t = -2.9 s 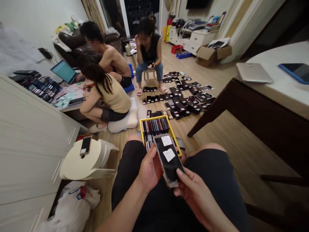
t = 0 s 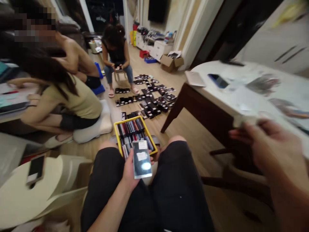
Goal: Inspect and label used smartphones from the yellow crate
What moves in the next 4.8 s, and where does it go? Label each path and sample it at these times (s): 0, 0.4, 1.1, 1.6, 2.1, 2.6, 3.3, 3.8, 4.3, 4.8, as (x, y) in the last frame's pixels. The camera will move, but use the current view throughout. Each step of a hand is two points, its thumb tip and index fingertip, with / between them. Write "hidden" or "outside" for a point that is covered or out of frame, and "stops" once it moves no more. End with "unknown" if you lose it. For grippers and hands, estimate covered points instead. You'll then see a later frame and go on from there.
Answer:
white paper sticker: (142, 156) (144, 160) (144, 161) (145, 162) (145, 163) (143, 160) (143, 160) (140, 158) (139, 158) (141, 161)
small pale scraper: (244, 121) (154, 154) (153, 155) (151, 156) (150, 156) (151, 160) (150, 159) (148, 160) stops
left hand: (134, 149)/(146, 148) (135, 152)/(149, 151) (137, 152)/(148, 152) (139, 153)/(149, 153) (139, 154)/(149, 155) (135, 152)/(147, 153) (137, 152)/(147, 153) (133, 151)/(145, 151) (132, 152)/(143, 151) (134, 154)/(145, 155)
right hand: (239, 122)/(230, 121) (153, 155)/(152, 158) (152, 157)/(157, 162) (152, 157)/(155, 163) (150, 158)/(154, 162) (149, 159)/(155, 168) (149, 158)/(153, 164) (147, 159)/(151, 168) (145, 157)/(148, 166) (146, 158)/(150, 164)

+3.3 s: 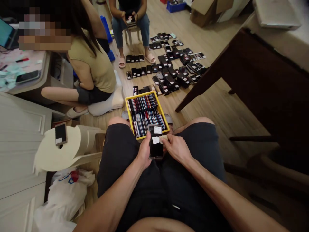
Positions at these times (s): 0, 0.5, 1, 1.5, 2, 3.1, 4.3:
right hand: (162, 137)/(166, 144) (161, 138)/(165, 148) (158, 137)/(160, 145) (159, 138)/(163, 144) (160, 139)/(164, 144) (159, 137)/(158, 138) (158, 137)/(159, 140)

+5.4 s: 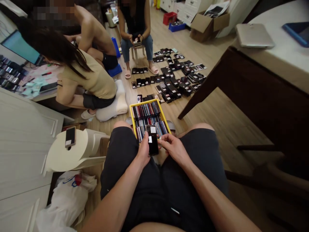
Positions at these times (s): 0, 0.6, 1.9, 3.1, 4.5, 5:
black-screen smartphone with white labels: (153, 140) (157, 140) (156, 138) (152, 139) (154, 135) (159, 123)
white paper sticker: (151, 139) hidden (168, 136) (257, 94) hidden hidden
left hand: (147, 130)/(158, 134) (155, 135)/(157, 132) (157, 138)/(156, 131) (152, 135)/(150, 130) (153, 133)/(153, 127) (158, 116)/(160, 121)
right hand: (159, 140)/(161, 142) (158, 142)/(159, 145) (169, 136)/(165, 134) (268, 93)/(251, 92) unknown

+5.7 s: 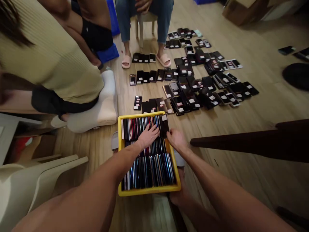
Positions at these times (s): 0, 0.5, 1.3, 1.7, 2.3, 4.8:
right hand: (168, 133)/(169, 136) (166, 130)/(168, 133) (164, 131)/(166, 133) (161, 131)/(163, 132) (157, 132)/(159, 132) unknown

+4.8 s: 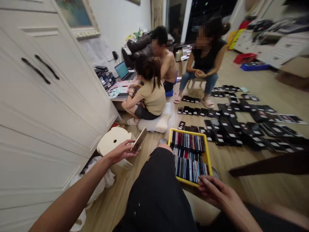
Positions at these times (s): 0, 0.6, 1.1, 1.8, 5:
gold smartphone with one label: (140, 140) (206, 189) (207, 198) (201, 195) (225, 150)
left hand: (135, 145)/(135, 142) (188, 175)/(189, 156) (205, 183)/(197, 187) (200, 187)/(195, 185) (195, 161)/(193, 158)
right hand: (203, 178)/(199, 178) (222, 207)/(211, 203) unknown

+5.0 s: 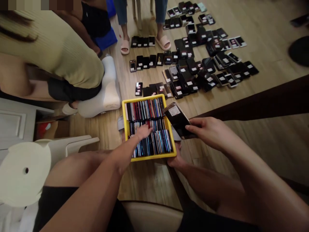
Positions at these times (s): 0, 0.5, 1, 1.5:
gold smartphone with one label: (179, 121) (163, 119) (157, 121) (152, 122)
left hand: (155, 133)/(153, 129) (165, 133)/(163, 128) (160, 130)/(156, 131) (144, 124)/(144, 124)
right hand: (188, 126)/(185, 128) (170, 121)/(170, 122) (163, 121)/(162, 121) (161, 122)/(161, 124)

